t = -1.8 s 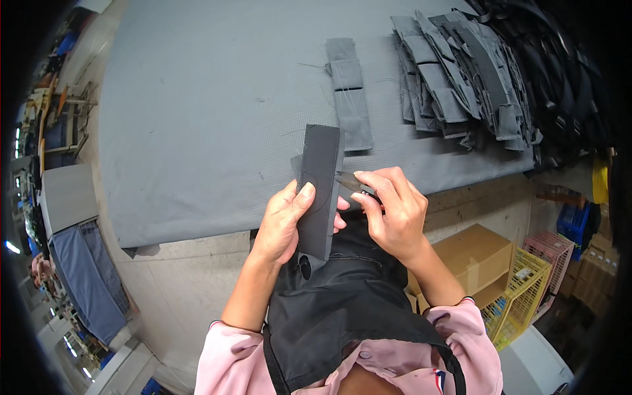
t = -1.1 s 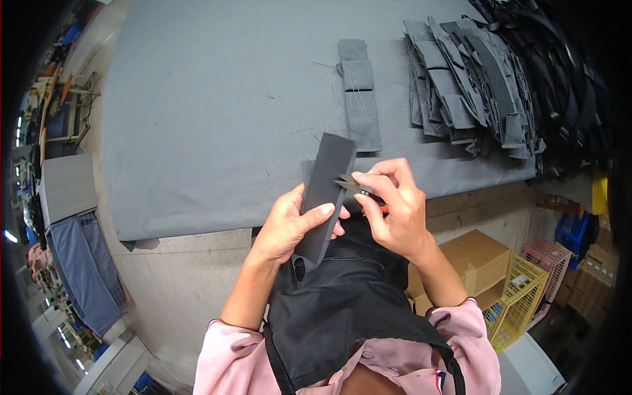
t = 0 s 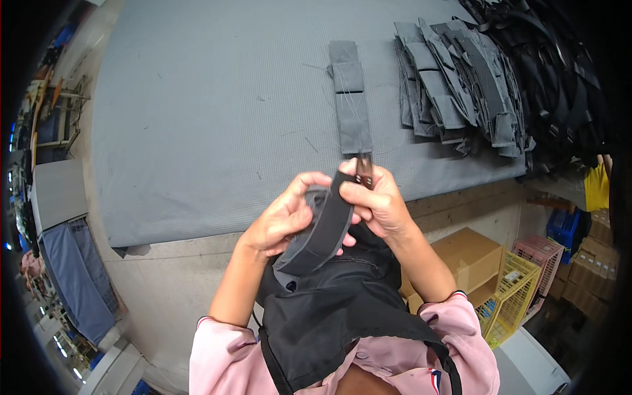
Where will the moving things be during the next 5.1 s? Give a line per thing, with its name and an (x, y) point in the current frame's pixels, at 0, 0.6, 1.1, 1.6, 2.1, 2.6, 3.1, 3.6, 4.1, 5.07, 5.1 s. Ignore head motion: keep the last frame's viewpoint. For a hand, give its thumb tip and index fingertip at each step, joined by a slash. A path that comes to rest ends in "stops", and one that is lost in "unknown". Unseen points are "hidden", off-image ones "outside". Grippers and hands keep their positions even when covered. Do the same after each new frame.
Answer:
gray fabric strap with loops: (324, 232) (313, 229) (314, 234) (313, 207) (319, 202) (312, 184) (311, 182) (318, 218) (312, 207) (320, 209) (320, 209)
thread snips with orange cord: (364, 173) (384, 178) (376, 182) (377, 183) (377, 180) (377, 183) (391, 171) (375, 168) (351, 194) (338, 193) (338, 193)
left hand: (309, 211)/(333, 171) (307, 194)/(339, 177) (310, 200)/(344, 187) (328, 209)/(341, 183) (335, 213)/(334, 181) (325, 198)/(326, 172) (330, 200)/(329, 169) (322, 204)/(325, 193) (319, 192)/(318, 186) (331, 202)/(331, 197) (331, 203)/(331, 197)
right hand: (344, 181)/(338, 176) (374, 181)/(374, 164) (375, 187)/(371, 171) (365, 190)/(356, 168) (358, 183)/(364, 183) (369, 188)/(381, 171) (373, 170)/(378, 162) (356, 165)/(357, 156) (348, 198)/(353, 180) (339, 198)/(344, 183) (339, 198)/(344, 183)

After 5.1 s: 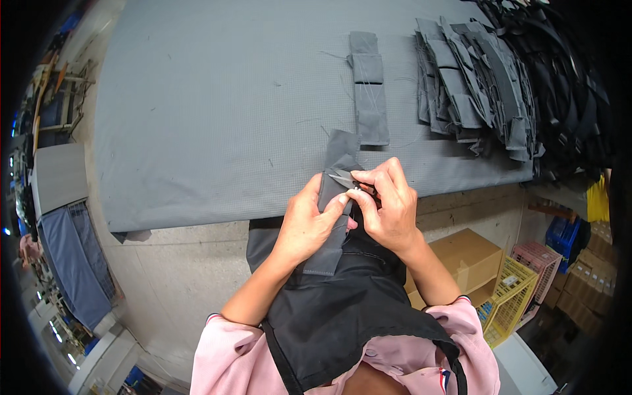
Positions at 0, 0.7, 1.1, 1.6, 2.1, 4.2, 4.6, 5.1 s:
gray fabric strap with loops: (333, 200) (334, 202) (336, 203) (336, 204) (341, 204) (330, 187) stops
thread snips with orange cord: (354, 185) (350, 185) (353, 189) (358, 191) (372, 200) (366, 207) (360, 199) (363, 202)
left hand: (346, 194)/(345, 189) (346, 198)/(346, 186) (346, 201)/(341, 182) (352, 202)/(351, 193) (351, 208)/(352, 190) (326, 186)/(336, 180) (330, 191)/(328, 170) (330, 189)/(332, 172)
right hand: (353, 190)/(360, 175) (354, 189)/(358, 176) (355, 193)/(361, 180) (358, 196)/(363, 183) (354, 195)/(359, 180) (362, 208)/(368, 194) stops

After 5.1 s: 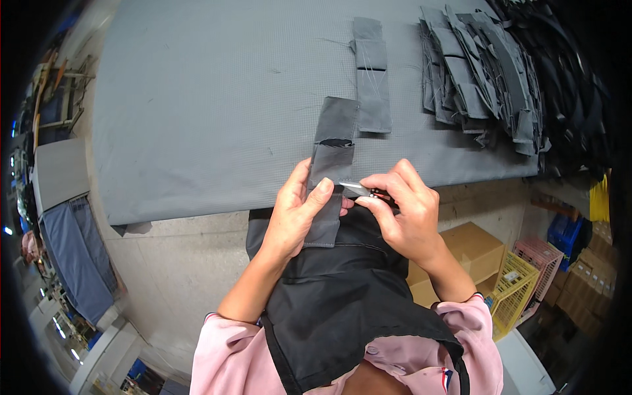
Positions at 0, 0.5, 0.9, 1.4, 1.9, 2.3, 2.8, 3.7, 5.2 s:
gray fabric strap with loops: (330, 173) (325, 182) (330, 191) (334, 195) (336, 201) (337, 202) (341, 187) (335, 186) (347, 183)
thread snips with orange cord: (366, 192) (355, 190) (346, 192) (351, 198) (350, 201) (354, 201) (396, 194) (379, 174) (373, 176)
left hand: (332, 178)/(334, 161) (325, 186)/(325, 166) (335, 199)/(333, 175) (337, 201)/(337, 180) (339, 209)/(336, 187) (344, 210)/(345, 192) (336, 197)/(336, 173) (334, 194)/(342, 178) (341, 199)/(340, 165)
right hand: (363, 196)/(371, 184) (354, 199)/(360, 182) (352, 200)/(351, 184) (356, 204)/(355, 187) (360, 207)/(358, 192) (360, 205)/(357, 189) (387, 199)/(389, 181) (383, 181)/(387, 164) (371, 182)/(376, 162)

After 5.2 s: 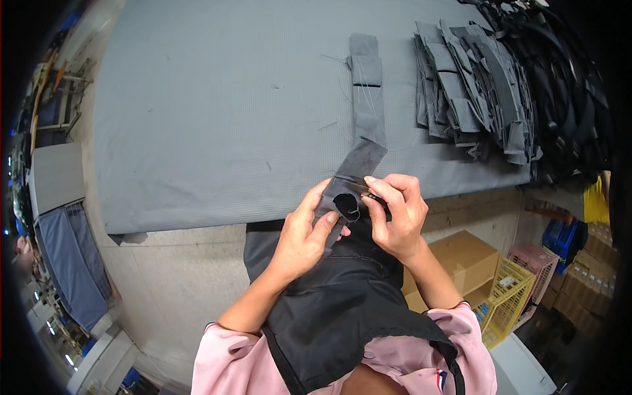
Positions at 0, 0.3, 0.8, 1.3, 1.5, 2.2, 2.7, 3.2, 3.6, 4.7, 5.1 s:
gray fabric strap with loops: (342, 197) (346, 200) (349, 202) (346, 203) (331, 184) (296, 149) (301, 153) (309, 151) (298, 155) (311, 164) (314, 168)
thread snips with orange cord: (367, 191) (366, 193) (361, 192) (370, 193) (361, 164) (339, 232) (325, 232) (341, 202) (323, 267) (348, 217) (337, 217)
left hand: (336, 213)/(335, 180) (340, 217)/(339, 184) (344, 219)/(344, 188) (343, 217)/(342, 185) (327, 183)/(333, 162) (284, 137)/(291, 128) (293, 142)/(296, 128) (298, 143)/(305, 129) (291, 135)/(292, 122) (314, 152)/(305, 127) (316, 155)/(306, 124)
right hand: (365, 197)/(370, 178) (362, 200)/(364, 179) (365, 198)/(366, 180) (368, 195)/(371, 177) (367, 167)/(365, 153) (343, 236)/(342, 223) (336, 239)/(330, 226) (331, 215)/(334, 201) (330, 255)/(323, 247) (353, 224)/(347, 208) (347, 223)/(340, 205)

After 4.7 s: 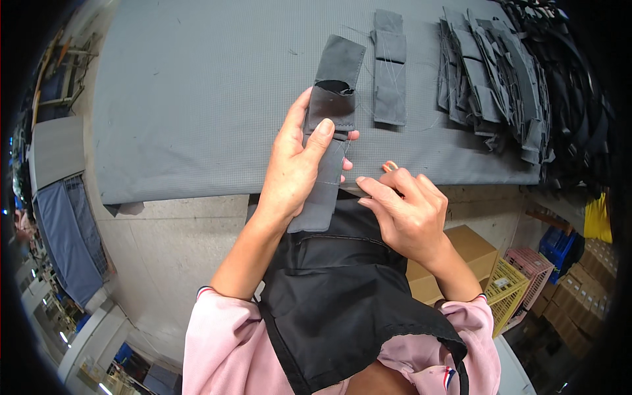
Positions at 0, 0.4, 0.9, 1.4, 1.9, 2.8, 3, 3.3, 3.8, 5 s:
gray fabric strap with loops: (328, 133) (331, 137) (332, 135) (328, 133) (340, 167) (332, 179) (336, 176) (333, 176) (336, 189) (331, 192)
thread snips with orange cord: (363, 193) (351, 191) (359, 193) (338, 195) (375, 152) (369, 179) (381, 179) (466, 153) (384, 189) (374, 188)
left hand: (335, 119)/(324, 95) (336, 122)/(326, 91) (336, 121)/(328, 97) (324, 120)/(324, 101) (337, 170)/(317, 117) (352, 197)/(310, 183) (345, 198)/(306, 190) (335, 190)/(303, 193) (339, 192)/(310, 190) (328, 191)/(335, 166)
right hand: (367, 201)/(365, 183) (361, 200)/(357, 179) (362, 204)/(365, 187) (343, 203)/(352, 191) (361, 152)/(360, 134) (350, 176)/(363, 175) (363, 180)/(382, 188) (446, 149)/(446, 143) (372, 194)/(383, 174) (366, 197)/(370, 179)

